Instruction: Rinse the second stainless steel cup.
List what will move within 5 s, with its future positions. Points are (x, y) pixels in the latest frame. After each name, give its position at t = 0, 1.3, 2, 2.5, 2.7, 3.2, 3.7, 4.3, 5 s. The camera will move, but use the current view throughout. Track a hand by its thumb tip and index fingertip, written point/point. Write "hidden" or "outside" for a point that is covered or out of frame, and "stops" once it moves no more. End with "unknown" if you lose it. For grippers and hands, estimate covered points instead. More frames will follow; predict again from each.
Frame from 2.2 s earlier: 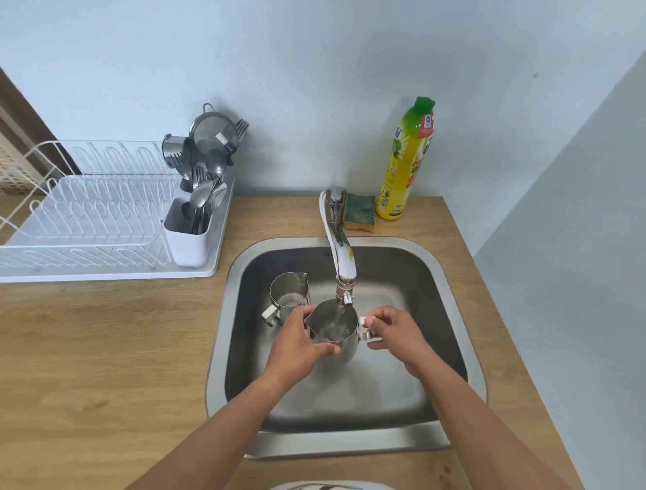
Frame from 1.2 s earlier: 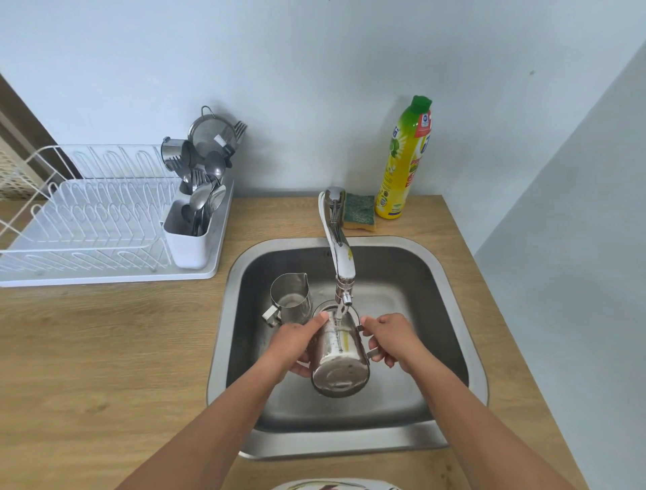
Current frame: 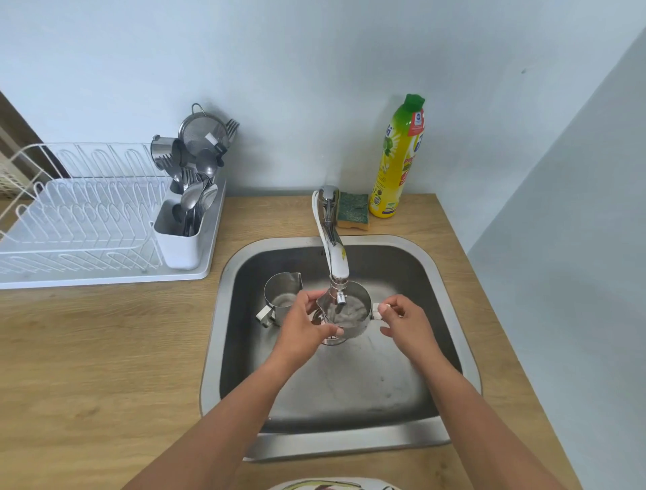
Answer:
stainless steel cup with handle: (347, 311) (348, 330) (333, 328) (331, 341) (331, 352) (332, 362) (338, 355) (349, 347) (333, 313)
left hand: (341, 333)/(328, 298) (341, 355)/(324, 320) (330, 342)/(311, 313) (327, 338)/(309, 315) (322, 330)/(311, 324) (317, 324)/(314, 343) (330, 338)/(318, 329) (339, 346)/(321, 327) (336, 332)/(312, 295)
right hand: (383, 306)/(379, 312) (378, 321)/(379, 328) (367, 314)/(365, 321) (366, 316)/(363, 326) (365, 318)/(360, 330) (363, 326)/(362, 343) (364, 317)/(364, 338) (368, 310)/(367, 321) (366, 310)/(354, 303)

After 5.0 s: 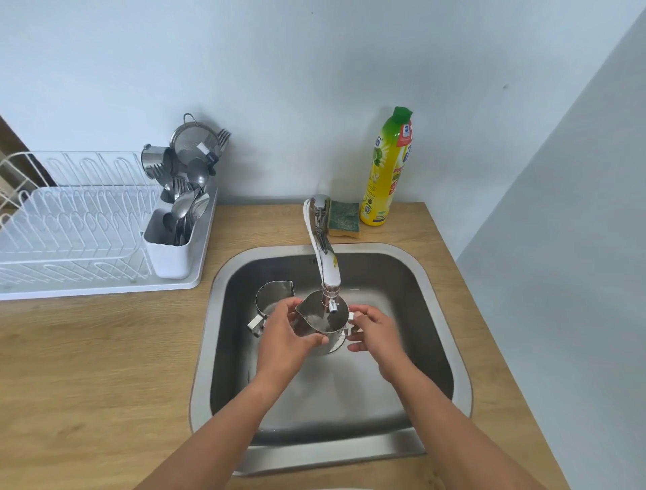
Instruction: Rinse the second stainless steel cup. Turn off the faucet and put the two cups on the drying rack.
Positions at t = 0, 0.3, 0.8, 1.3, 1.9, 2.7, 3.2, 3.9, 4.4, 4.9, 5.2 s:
stainless steel cup with handle: (325, 321) (314, 338) (338, 352) (331, 346) (322, 341) (330, 355) (332, 357) (334, 350) (348, 347) (362, 350) (361, 347)
stainless steel cup with handle: (274, 302) (274, 302) (274, 302) (274, 302) (274, 302) (274, 302) (274, 302) (274, 302) (277, 308) (279, 321) (290, 329)
left hand: (328, 340)/(304, 303) (327, 340)/(296, 306) (333, 353)/(310, 333) (332, 353)/(307, 325) (324, 344)/(300, 316) (319, 326)/(306, 325) (314, 217)/(321, 189) (295, 238)/(322, 205) (268, 336)/(255, 317) (277, 320)/(280, 336) (294, 334)/(288, 350)
right hand: (358, 318)/(346, 311) (349, 321)/(336, 316) (364, 316)/(364, 331) (365, 320)/(358, 324) (361, 321)/(353, 324) (361, 321)/(355, 335) (360, 330)/(357, 343) (365, 336)/(359, 344) (385, 330)/(375, 338) (386, 326)/(377, 331) (373, 327)/(366, 340)

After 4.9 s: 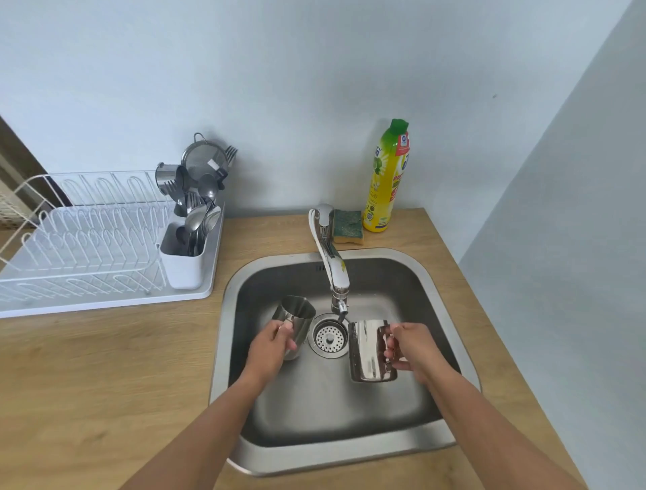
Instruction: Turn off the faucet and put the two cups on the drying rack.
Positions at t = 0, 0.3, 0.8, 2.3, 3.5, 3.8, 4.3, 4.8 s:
stainless steel cup with handle: (371, 351) (371, 347) (376, 346) (338, 417) (80, 203) (87, 208) (104, 220) (98, 226)
stainless steel cup with handle: (291, 325) (302, 332) (289, 329) (190, 426) outside outside (7, 217) (21, 225)
left hand: (288, 325)/(292, 341) (305, 337)/(300, 353) (276, 356)/(282, 350) (154, 415)/(172, 412) outside outside (19, 257)/(30, 249) (58, 257)/(82, 257)
right hand: (394, 326)/(385, 332) (381, 328)/(376, 340) (374, 400)/(369, 386) (386, 422)/(363, 452) (90, 250)/(87, 248) (130, 253)/(121, 246) (125, 251)/(122, 248) (104, 253)/(104, 258)

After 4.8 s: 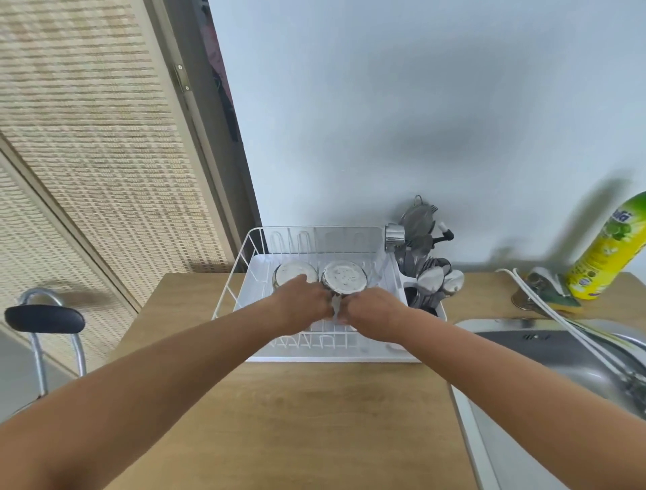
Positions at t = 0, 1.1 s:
stainless steel cup with handle: (344, 284) (335, 294)
left hand: (311, 311)/(324, 312) (305, 309)/(295, 258)
right hand: (355, 311)/(345, 315) (325, 301)/(337, 263)

